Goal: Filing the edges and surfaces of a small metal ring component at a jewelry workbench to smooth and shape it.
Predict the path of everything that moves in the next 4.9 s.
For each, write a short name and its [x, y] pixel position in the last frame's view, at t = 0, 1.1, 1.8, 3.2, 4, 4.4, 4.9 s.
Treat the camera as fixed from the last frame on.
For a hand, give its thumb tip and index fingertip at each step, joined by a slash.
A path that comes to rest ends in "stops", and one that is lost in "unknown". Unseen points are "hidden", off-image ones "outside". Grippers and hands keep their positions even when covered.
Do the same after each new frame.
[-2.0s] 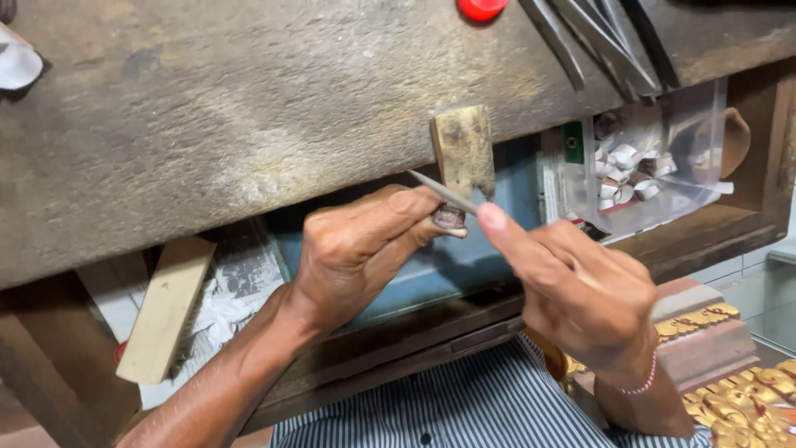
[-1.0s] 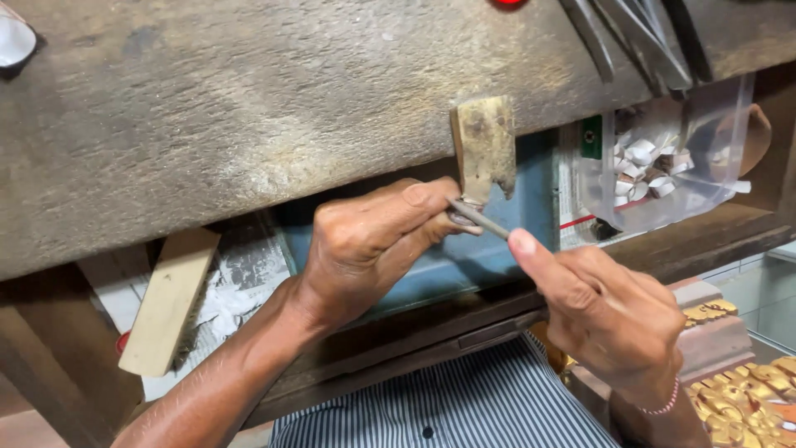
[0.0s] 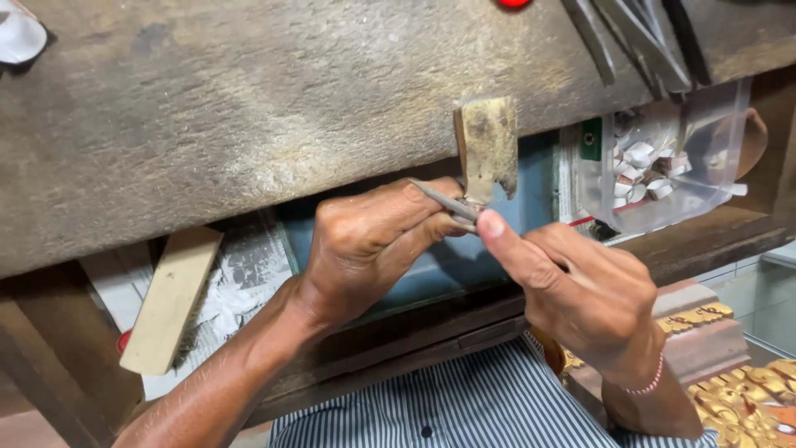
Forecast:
small pointed metal file: [460, 208] [501, 229] [499, 230] [480, 217] [458, 189] [459, 192] [471, 198]
right hand: [532, 232]/[490, 221] [568, 246]/[536, 241] [574, 243]/[527, 241] [541, 246]/[512, 230] [545, 215]/[493, 198] [554, 219]/[491, 204] [551, 230]/[507, 214]

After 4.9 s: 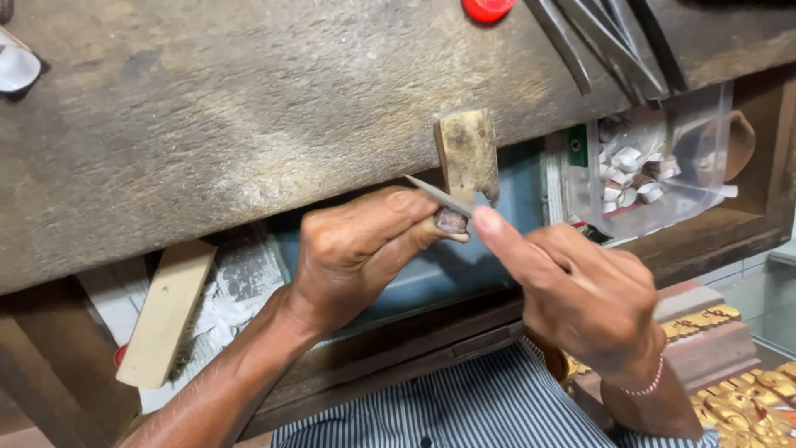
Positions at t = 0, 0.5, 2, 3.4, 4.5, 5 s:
small pointed metal file: [456, 205] [482, 220] [462, 212] [485, 235] [435, 207] [437, 211]
right hand: [536, 235]/[491, 221] [551, 246]/[509, 232] [543, 237]/[491, 220] [557, 254]/[516, 246] [519, 236]/[476, 217] [528, 233]/[475, 218]

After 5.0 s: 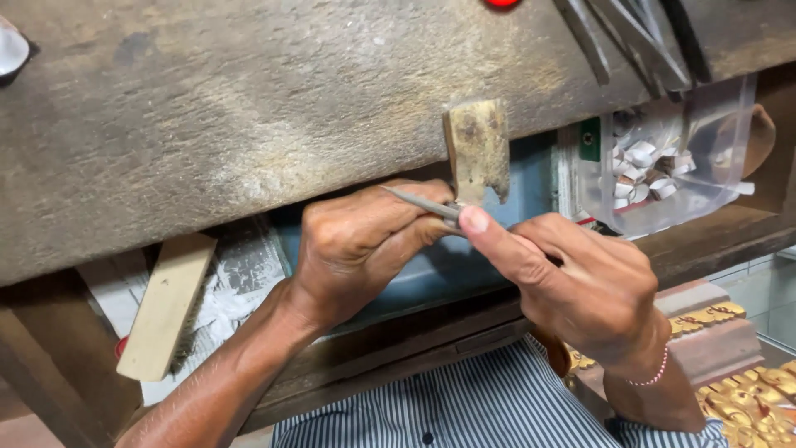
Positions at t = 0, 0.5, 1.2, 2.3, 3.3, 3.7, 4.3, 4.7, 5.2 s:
small patterned metal ring: [453, 220] [453, 219] [457, 220] [461, 215] [472, 247] [471, 241] [481, 241] [474, 243] [476, 247]
small pointed metal file: [437, 208] [443, 204] [455, 210] [497, 211] [498, 229] [495, 236] [498, 243] [504, 230] [489, 236]
left hand: [451, 222]/[450, 206] [450, 223]/[455, 202] [455, 224]/[455, 203] [456, 225]/[455, 201] [482, 265]/[480, 234] [474, 267]/[464, 240] [469, 253]/[497, 234] [467, 259]/[475, 229] [471, 273]/[458, 222]
right hand: [529, 232]/[476, 216] [526, 228]/[483, 212] [538, 239]/[485, 216] [550, 249]/[534, 223] [501, 245]/[507, 227] [498, 253]/[499, 227] [496, 260]/[496, 240] [502, 247]/[509, 230] [503, 254]/[495, 224]

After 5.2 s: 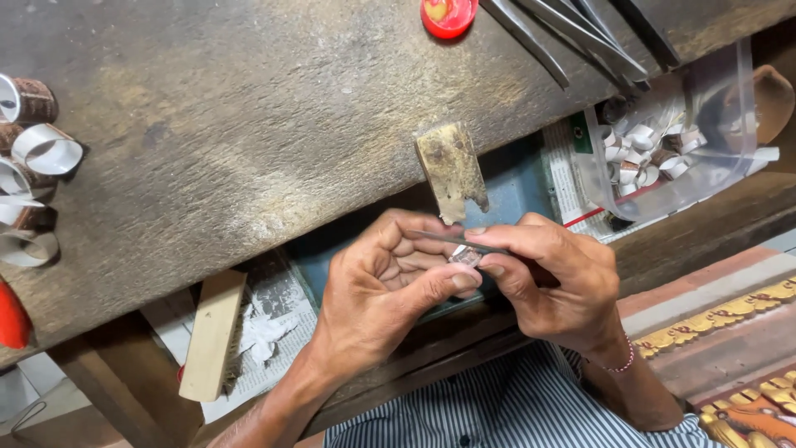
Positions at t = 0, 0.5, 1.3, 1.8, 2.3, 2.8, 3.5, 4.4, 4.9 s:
small patterned metal ring: [465, 256] [460, 254] [466, 250] [457, 261] [459, 263] [452, 246] [444, 233] stops
small pointed metal file: [475, 245] [471, 237] [475, 240] [472, 241] [481, 238] [476, 223] [466, 215] [479, 239] [471, 240]
left hand: [463, 281]/[448, 234] [473, 285]/[452, 248] [468, 282]/[452, 239] [470, 275]/[451, 255] [476, 286]/[458, 254] [451, 263]/[448, 243] [441, 246]/[438, 222] [435, 239]/[444, 221] [429, 234]/[434, 218]
right hand: [489, 261]/[481, 233] [485, 253]/[487, 237] [487, 249]/[489, 242] [479, 254]/[483, 244] [482, 258]/[490, 251] [495, 252]/[494, 222] [519, 239]/[494, 223] [555, 247]/[506, 244] [562, 253]/[496, 250]

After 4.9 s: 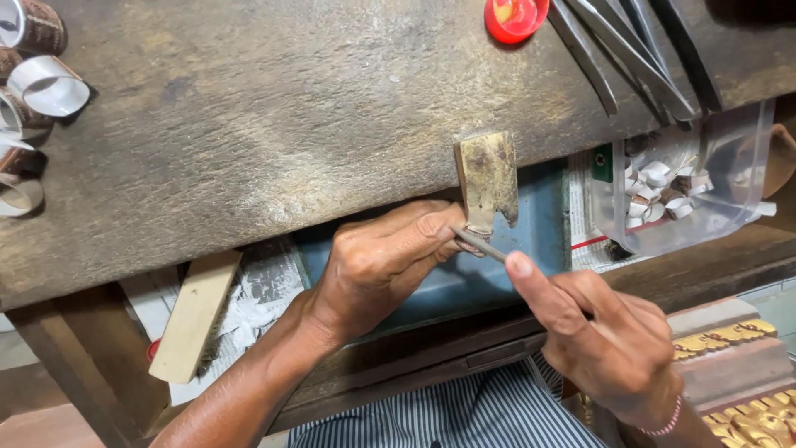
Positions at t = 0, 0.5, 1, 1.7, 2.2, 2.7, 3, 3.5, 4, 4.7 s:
small pointed metal file: [493, 251] [479, 239] [491, 244] [496, 238] [504, 243] [500, 251] [471, 232] [490, 241] [470, 230] [503, 247]
left hand: [457, 241]/[465, 225] [460, 244]/[471, 230] [459, 247]/[471, 232] [462, 249]/[474, 243] [458, 243]/[460, 220] [458, 245]/[471, 223] [462, 244]/[471, 229] [462, 245]/[470, 237] [459, 247]/[469, 231] [458, 243]/[470, 228]
right hand: [582, 277]/[520, 266] [583, 268]/[505, 249] [583, 272]/[517, 255] [583, 272]/[526, 255] [584, 275]/[532, 256] [579, 273]/[531, 265] [570, 262]/[506, 239] [598, 265]/[519, 250] [582, 248]/[501, 240] [576, 264]/[531, 258]

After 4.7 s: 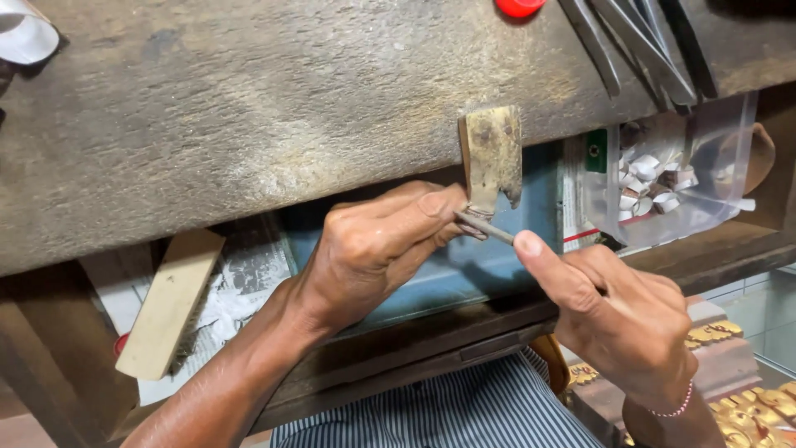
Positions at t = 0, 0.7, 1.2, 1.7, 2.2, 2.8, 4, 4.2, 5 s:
small patterned metal ring: [473, 223] [473, 226] [471, 226] [474, 223] [475, 223] [475, 225] [503, 252] [503, 251] [488, 263]
small pointed metal file: [499, 233] [470, 205] [488, 222] [507, 240] [499, 235] [465, 204] [540, 237] [540, 235] [516, 253]
left hand: [456, 224]/[469, 209] [465, 227]/[474, 217] [463, 229]/[469, 222] [464, 226]/[462, 206] [460, 223]/[465, 208] [465, 226]/[475, 216] [493, 277]/[508, 235] [493, 276]/[503, 236] [487, 291]/[496, 245]
right hand: [572, 250]/[528, 242] [549, 229]/[507, 221] [565, 249]/[520, 238] [601, 269]/[538, 255] [576, 258]/[527, 246] [552, 226]/[501, 210] [517, 264]/[519, 268] [517, 263]/[519, 269] [504, 275]/[507, 276]

